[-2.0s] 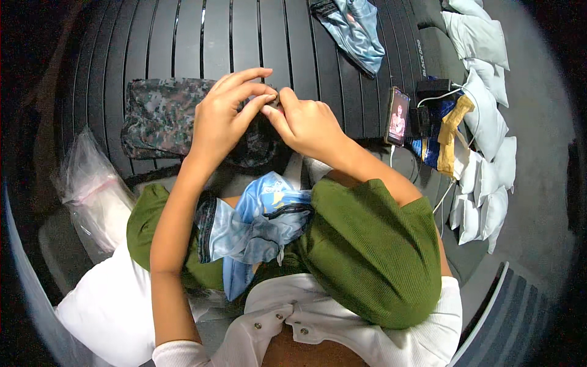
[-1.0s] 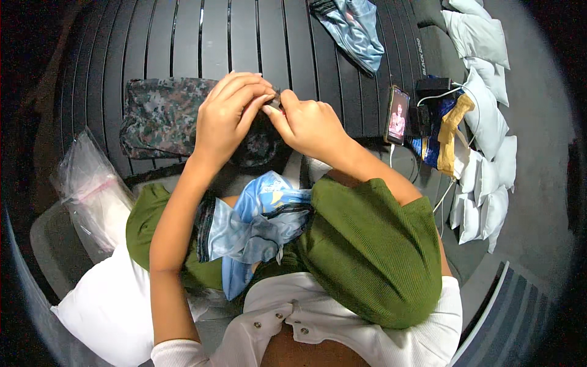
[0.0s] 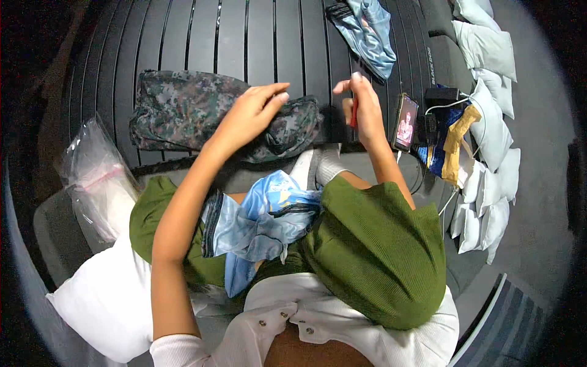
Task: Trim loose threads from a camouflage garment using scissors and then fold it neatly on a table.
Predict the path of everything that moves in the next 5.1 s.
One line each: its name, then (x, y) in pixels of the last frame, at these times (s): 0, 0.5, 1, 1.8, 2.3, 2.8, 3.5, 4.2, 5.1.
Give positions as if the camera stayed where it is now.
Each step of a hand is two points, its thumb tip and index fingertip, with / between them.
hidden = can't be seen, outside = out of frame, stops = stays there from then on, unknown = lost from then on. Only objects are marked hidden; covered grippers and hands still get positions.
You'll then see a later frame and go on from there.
red-handled thread scissors: (354, 110) (341, 105) (354, 105) (324, 105) (325, 111) (333, 109) (358, 97) (340, 102) (340, 101)
left hand: (283, 96)/(283, 87) (284, 89)/(292, 92) (301, 105)/(304, 116) (300, 122)/(294, 128) (301, 126)/(294, 132) (299, 130)/(300, 132) (294, 110)/(292, 121) (291, 101)/(279, 118) (296, 102)/(289, 117)
right hand: (353, 80)/(341, 91) (320, 116)/(338, 111) (329, 120)/(351, 113) (307, 120)/(324, 116) (308, 123)/(324, 118) (312, 121)/(328, 116) (338, 101)/(344, 99) (320, 119)/(318, 105) (319, 106)/(317, 105)

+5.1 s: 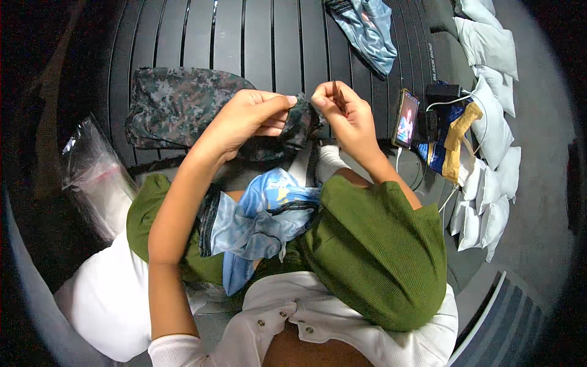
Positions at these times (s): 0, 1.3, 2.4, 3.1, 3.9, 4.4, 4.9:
red-handled thread scissors: (338, 97) (314, 111) (330, 101) (329, 103) (339, 109) (339, 113) (341, 106)
left hand: (292, 98)/(284, 114) (291, 95)/(295, 111) (286, 85)/(293, 104) (300, 108)/(294, 112) (300, 103)/(300, 114) (298, 104)/(295, 116) (301, 109)/(306, 103)
right hand: (316, 103)/(314, 101) (304, 128)/(324, 115) (319, 110)/(327, 113) (324, 108)/(327, 115) (314, 112)/(312, 104) (321, 107)/(321, 106) (319, 107)/(316, 108)

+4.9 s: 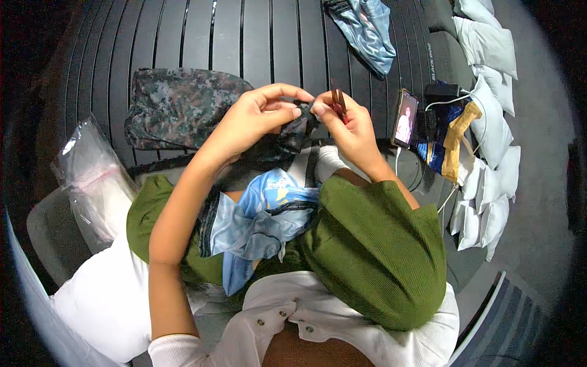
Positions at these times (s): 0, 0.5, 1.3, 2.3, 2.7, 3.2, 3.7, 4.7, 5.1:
camouflage garment: (205, 106) (205, 106) (204, 109) (182, 102) (191, 101) (187, 96) stops
red-handled thread scissors: (339, 106) (350, 99) (342, 99) (315, 113) (321, 121) (320, 135) (315, 136) (310, 135) (316, 120)
left hand: (300, 110)/(305, 103) (298, 111)/(307, 104) (303, 110)/(298, 107) (273, 87)/(279, 88) (281, 107)/(283, 67) (271, 116)/(284, 59) (273, 116)/(288, 60) (274, 123)/(291, 65) (271, 120)/(285, 61)
right hand: (318, 107)/(315, 109) (328, 99)/(322, 100) (314, 102)/(311, 100) (312, 123)/(316, 116) (314, 131)/(321, 116) (312, 148)/(324, 128) (308, 148)/(328, 135) (305, 145)/(326, 134) (314, 131)/(330, 125)

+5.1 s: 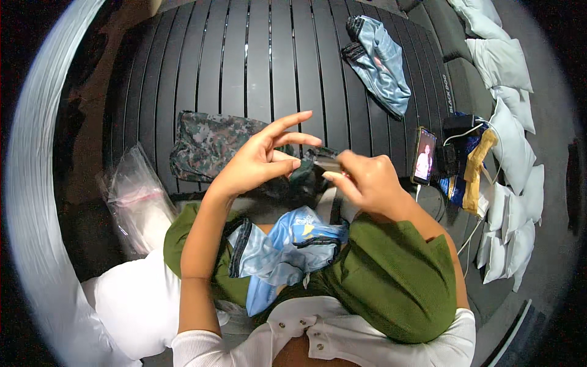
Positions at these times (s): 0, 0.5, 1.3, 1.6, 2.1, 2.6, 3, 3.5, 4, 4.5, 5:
camouflage garment: (225, 145) (225, 145) (241, 146) stops
red-handled thread scissors: (334, 165) (352, 172) (346, 167) (344, 175) (343, 171) (347, 160) (350, 153) (343, 158) (343, 155) (340, 159) (329, 167)
left hand: (296, 166)/(306, 115) (298, 164)/(308, 114) (312, 161)/(317, 170) (311, 183)/(315, 180) (318, 189)/(315, 179) (312, 188)/(319, 182) (313, 183)/(322, 173) (310, 176)/(319, 162) (309, 172)/(321, 158) (309, 175)/(320, 156) (310, 179)/(322, 159)
right hand: (332, 174)/(346, 169) (327, 180)/(333, 158) (324, 171)/(326, 167) (323, 179)/(324, 175) (323, 181)/(323, 177) (327, 174)/(326, 171) (331, 164)/(329, 166) (343, 146)/(331, 168) (345, 144)/(334, 166) (343, 157)/(337, 177) (328, 172)/(336, 188)

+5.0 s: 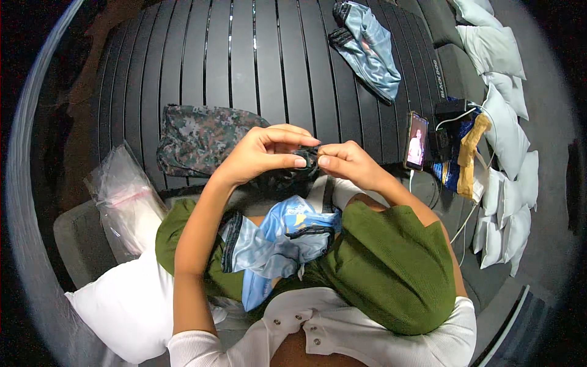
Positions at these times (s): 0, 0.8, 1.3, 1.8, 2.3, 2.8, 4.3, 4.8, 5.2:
camouflage garment: (223, 139) (225, 139) (224, 140) (225, 140) (226, 140) (228, 142) (246, 145) (242, 118) (249, 134)
red-handled thread scissors: (318, 154) (311, 154) (309, 154) (309, 155) (334, 137) (348, 138) hidden hidden hidden
left hand: (299, 167)/(311, 146) (304, 171)/(317, 146) (304, 171)/(318, 145) (303, 172)/(319, 147) (304, 170)/(317, 134) (305, 141)/(310, 113) (168, 135)/(163, 140) (123, 146)/(137, 146) (130, 162)/(132, 172)
right hand: (318, 159)/(327, 175) (313, 162)/(313, 169) (312, 167)/(311, 164) (313, 170)/(308, 165) (329, 155)/(338, 157) (327, 135)/(324, 124) (341, 117)/(344, 112) (418, 101)/(416, 95) (430, 97)/(426, 88)

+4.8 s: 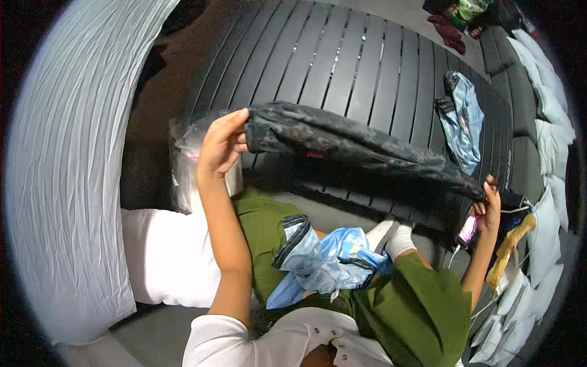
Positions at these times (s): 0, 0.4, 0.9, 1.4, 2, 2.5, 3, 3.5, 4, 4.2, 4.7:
camouflage garment: (353, 142) (355, 158) (385, 180) (383, 187) (395, 182) (395, 183) (389, 176) (374, 171) (376, 171) (376, 173) (389, 204)
red-handled thread scissors: hidden hidden (464, 176) (418, 178) (432, 171) (439, 171) (420, 231) (457, 216) (445, 200) stops
left hand: (241, 112)/(254, 119) (242, 128)/(238, 138) (343, 154)/(352, 139) (381, 178)/(389, 169) (394, 184)/(399, 162) (392, 177)/(398, 161) (359, 142)/(360, 125) (313, 117)/(310, 93) (316, 141)/(318, 121) (300, 137)/(300, 120) (195, 155)/(186, 112)
right hand: (487, 184)/(486, 179) (497, 183)/(496, 175) (453, 169)/(453, 167) (391, 167)/(395, 158) (411, 166)/(406, 166) (419, 164)/(412, 167) (423, 235)/(425, 234) (447, 217)/(453, 218) (434, 200)/(439, 210) (447, 195)/(451, 201) (524, 203)/(517, 197)

